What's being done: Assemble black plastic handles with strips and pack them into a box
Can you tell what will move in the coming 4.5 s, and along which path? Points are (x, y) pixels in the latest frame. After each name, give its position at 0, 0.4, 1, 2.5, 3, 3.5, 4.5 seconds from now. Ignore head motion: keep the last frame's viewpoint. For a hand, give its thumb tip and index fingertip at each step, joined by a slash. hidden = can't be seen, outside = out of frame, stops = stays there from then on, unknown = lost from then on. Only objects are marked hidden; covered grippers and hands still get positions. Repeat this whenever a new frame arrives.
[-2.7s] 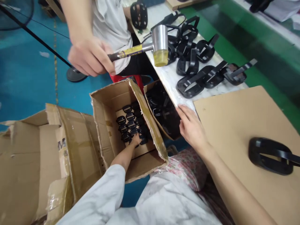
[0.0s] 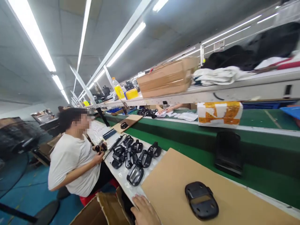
bunch of black plastic handles: hidden (108, 189) (177, 174) (176, 182) stops
right hand: (133, 220)/(129, 210) (131, 223)/(129, 216) (138, 220)/(129, 207) (145, 217)/(133, 203) (148, 218)/(134, 204) (142, 213)/(132, 204) (139, 214)/(129, 203)

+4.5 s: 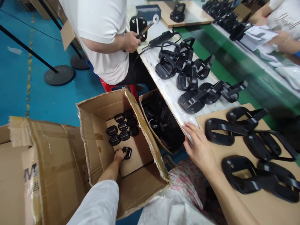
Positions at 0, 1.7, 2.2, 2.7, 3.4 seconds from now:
bunch of black plastic handles: (126, 153) hidden hidden (286, 206) outside
right hand: (187, 137)/(181, 125) (187, 139)/(182, 127) (209, 167)/(196, 150) unknown

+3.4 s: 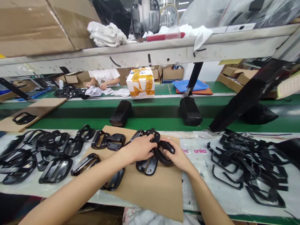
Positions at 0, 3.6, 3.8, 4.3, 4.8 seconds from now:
bunch of black plastic handles: (151, 153) (145, 144) stops
black plastic handle with oval base: (100, 139) (100, 139) (100, 139) (100, 139) (95, 143)
black plastic handle with oval base: (165, 152) hidden (169, 149) stops

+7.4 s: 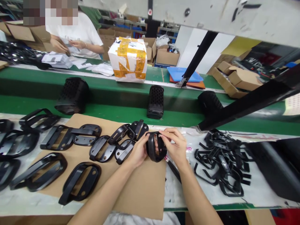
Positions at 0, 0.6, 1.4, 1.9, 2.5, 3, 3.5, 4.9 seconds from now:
black plastic handle with oval base: (157, 146) (156, 144) (156, 146) (156, 148) (158, 148) (161, 149) stops
bent black plastic strip: (154, 144) (158, 144) (158, 146) (158, 148) (159, 147) (162, 147) stops
left hand: (153, 134)/(153, 135) (150, 131)/(154, 134) (151, 131)/(154, 133) (151, 131)/(152, 141) (151, 131)/(155, 140) (156, 136)/(155, 140) (158, 140)/(155, 144) (156, 136)/(158, 140)
right hand: (162, 134)/(158, 132) (164, 132)/(163, 133) (162, 133)/(162, 134) (159, 136)/(156, 132) (161, 134)/(157, 133) (164, 135)/(159, 134) (166, 137)/(163, 139) (165, 137)/(163, 138)

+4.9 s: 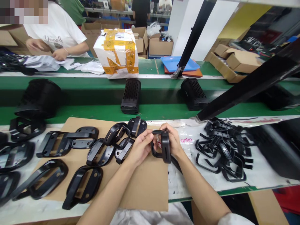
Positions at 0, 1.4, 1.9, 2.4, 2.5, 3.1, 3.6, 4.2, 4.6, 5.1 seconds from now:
black plastic handle with oval base: (162, 145) (175, 140) (169, 144) (165, 144) (166, 145) (129, 187) (146, 189) (141, 188) (138, 174) (148, 166)
bent black plastic strip: (161, 141) (165, 136) (161, 139) (157, 139) (160, 137) (122, 181) (140, 179) (135, 182) (131, 175) (142, 167)
mallet with white wrapped head: (175, 163) (175, 163) (175, 163) (175, 163) (175, 163) (175, 163) (175, 163) (169, 154) (178, 169) (179, 173)
left hand: (153, 132)/(156, 136) (161, 141)/(162, 148) (158, 136)/(161, 147) (156, 133)/(157, 144) (164, 139)/(161, 146) (121, 183)/(127, 179) (135, 182)/(141, 176) (134, 175)/(136, 175) (129, 169)/(133, 166) (138, 163)/(143, 159)
right hand: (162, 131)/(161, 133) (172, 124)/(172, 129) unknown

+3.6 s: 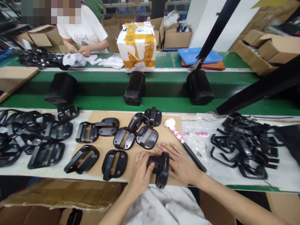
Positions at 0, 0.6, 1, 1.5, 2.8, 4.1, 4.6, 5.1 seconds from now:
black plastic handle with oval base: (160, 169) (155, 168) (153, 157) (162, 151) (168, 151) (168, 148) (159, 151) (174, 129)
bent black plastic strip: (155, 161) (150, 163) (147, 156) (157, 151) (163, 148) (163, 147) (149, 144) (167, 124)
mallet with white wrapped head: (185, 144) (184, 141) (192, 154) (192, 160) (182, 169) (183, 166) (198, 149) (196, 145)
left hand: (152, 161)/(156, 158) (150, 157)/(151, 157) (145, 152)/(149, 150) (153, 147)/(157, 145) (155, 149)/(161, 140) (155, 147)/(161, 140) (159, 140)/(164, 143) (169, 127)/(171, 127)
right hand: (164, 166)/(155, 151) (183, 145)/(183, 140) (189, 149)/(185, 153) (193, 169)/(187, 164) (188, 179)/(183, 165) (187, 174)/(183, 163) (191, 154)/(191, 147) (193, 150)/(190, 142)

